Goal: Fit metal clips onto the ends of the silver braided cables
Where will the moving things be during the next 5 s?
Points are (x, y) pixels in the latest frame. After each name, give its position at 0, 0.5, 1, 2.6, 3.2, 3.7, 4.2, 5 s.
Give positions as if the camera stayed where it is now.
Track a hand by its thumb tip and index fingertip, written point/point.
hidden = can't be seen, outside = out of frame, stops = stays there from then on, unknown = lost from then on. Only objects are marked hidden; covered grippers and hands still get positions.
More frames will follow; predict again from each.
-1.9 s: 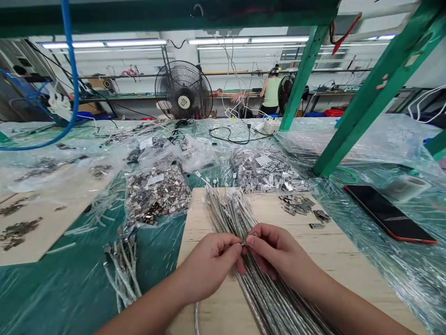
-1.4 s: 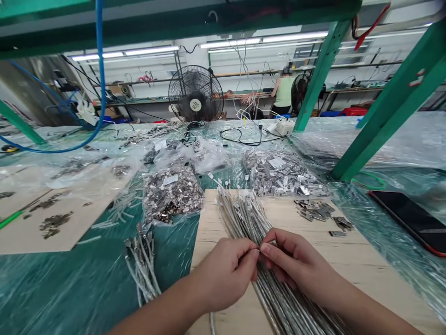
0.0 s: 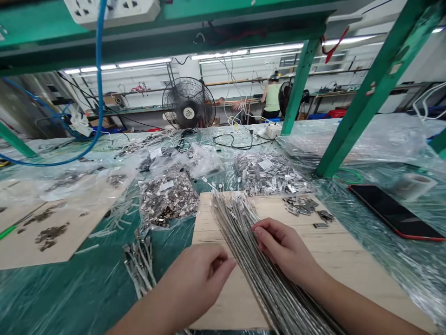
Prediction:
silver braided cable: hidden (238, 224) (252, 228) (253, 242) (244, 234) (246, 241) (252, 248) (248, 245)
left hand: (234, 259)/(228, 276) (246, 228)/(248, 226) (244, 227)/(245, 223) unknown
right hand: (256, 228)/(255, 236) (260, 218)/(261, 229) (262, 220)/(259, 220) (255, 238)/(260, 245) (256, 235)/(250, 231) (251, 238)/(253, 242) (258, 249)/(260, 249) (253, 244)/(253, 245)

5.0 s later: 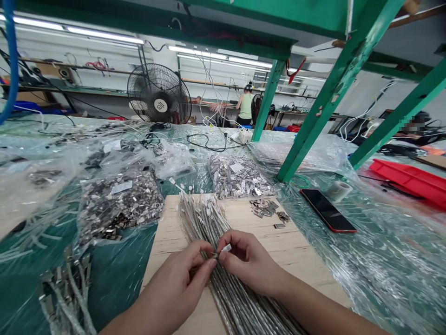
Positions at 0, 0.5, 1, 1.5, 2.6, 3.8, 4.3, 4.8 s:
silver braided cable: (213, 255) (219, 255) (211, 243) (215, 257) (205, 247) (211, 245) (207, 250) (207, 245)
small metal clip: hidden hidden hidden hidden (273, 222) (219, 243) (217, 244) (213, 242)
left hand: (216, 257)/(218, 258) (212, 269)/(223, 259) (206, 255)/(215, 242) (215, 260)/(214, 271) (207, 251)/(208, 255) (216, 246)/(202, 273) (216, 248)/(207, 264) (208, 249)/(210, 260)
right hand: (218, 254)/(219, 254) (221, 252)/(225, 260) (223, 255)/(216, 234) (217, 256)/(217, 257) (277, 228)/(271, 227) (221, 236)/(222, 238) (219, 238)/(216, 243) (217, 240)/(213, 241)

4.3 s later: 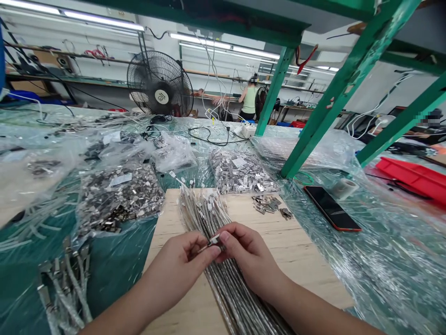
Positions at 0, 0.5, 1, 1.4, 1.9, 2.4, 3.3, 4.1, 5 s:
silver braided cable: (207, 245) (207, 240) (205, 242) (200, 245) (199, 253) (200, 254) (205, 245) (204, 249) (167, 272)
left hand: (216, 243)/(207, 259) (208, 244)/(210, 255) (208, 244)/(212, 243) (209, 247)/(217, 247) (209, 249)/(215, 256) (210, 252)/(214, 262) (208, 247)/(212, 258) (202, 243)/(201, 250) (123, 199)/(120, 203)
right hand: (220, 233)/(216, 238) (218, 236)/(214, 236) (217, 238)/(213, 239) (214, 239)/(212, 239) (213, 248)/(210, 249) (215, 252)/(213, 255) (216, 240)/(213, 242) (217, 239)/(213, 250) (219, 236)/(215, 247)

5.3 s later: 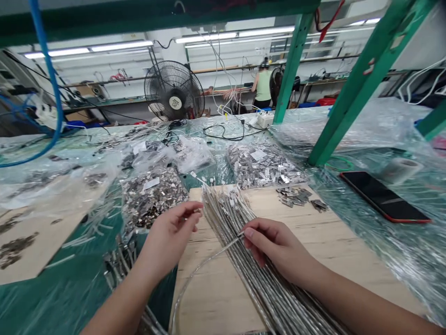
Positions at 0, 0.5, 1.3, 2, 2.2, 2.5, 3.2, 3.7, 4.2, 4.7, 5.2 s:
silver braided cable: (206, 261) (235, 245) (239, 244) (243, 239) (242, 242) (240, 243) (231, 247) (238, 244) stops
small metal clip: (241, 234) (247, 237) hidden hidden hidden hidden (252, 241) hidden hidden hidden hidden
shiny metal clip cover: (198, 211) (244, 237) (245, 241) (249, 235) (248, 238) (244, 243) (251, 239) (243, 242) (242, 248) stops
left hand: (201, 212)/(201, 205) (241, 250)/(245, 244) (245, 249)/(246, 251) (247, 243)/(246, 261) (247, 242)/(244, 262) (246, 245)/(241, 265) (235, 254)/(242, 244) (233, 250)/(243, 250) (238, 250)/(245, 256) (236, 250)/(240, 267) (243, 243)/(241, 261)
right hand: (246, 228)/(246, 240) (245, 225)/(252, 248) (245, 229)/(253, 250) (249, 222)/(256, 244) (248, 222)/(255, 245) (245, 234)/(250, 246) (249, 248)/(245, 250) (244, 237)/(248, 254) (242, 240)/(249, 254) (246, 238)/(249, 250) (244, 237)/(251, 251)

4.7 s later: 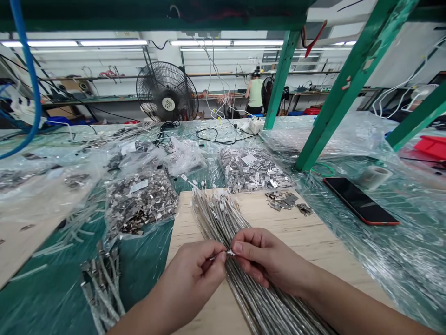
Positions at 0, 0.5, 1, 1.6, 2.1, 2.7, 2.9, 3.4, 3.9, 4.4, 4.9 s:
left hand: (224, 257)/(227, 274) (231, 249)/(228, 268) (229, 258)/(229, 270) (227, 254)/(222, 277) (223, 256)/(229, 255) (220, 254)/(225, 259) (219, 254)/(222, 261) (224, 250)/(222, 258) (226, 249)/(220, 274) (230, 254)/(228, 270) (226, 259)/(227, 283)

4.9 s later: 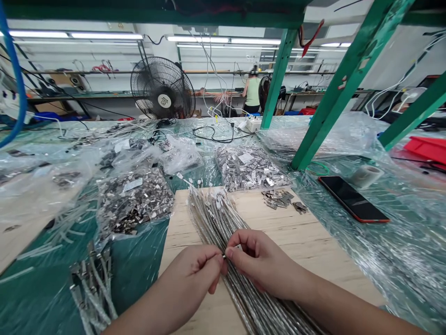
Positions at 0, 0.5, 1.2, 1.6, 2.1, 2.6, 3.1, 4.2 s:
silver braided cable: (224, 257) (223, 261) (220, 246) (223, 247) (225, 250) (228, 260) (125, 308) hidden
left hand: (221, 259)/(222, 284) (223, 260)/(212, 293) (219, 249)/(222, 253) (223, 249)/(227, 263) (228, 254)/(236, 275) (228, 261)/(225, 286) (147, 220)/(144, 238) (194, 198)/(191, 203)
right hand: (224, 251)/(228, 260) (224, 255)/(229, 263) (228, 246)/(226, 252) (228, 236)/(233, 254) (229, 234)/(235, 260) (225, 256)/(235, 262) (223, 243)/(225, 253) (226, 240)/(229, 252)

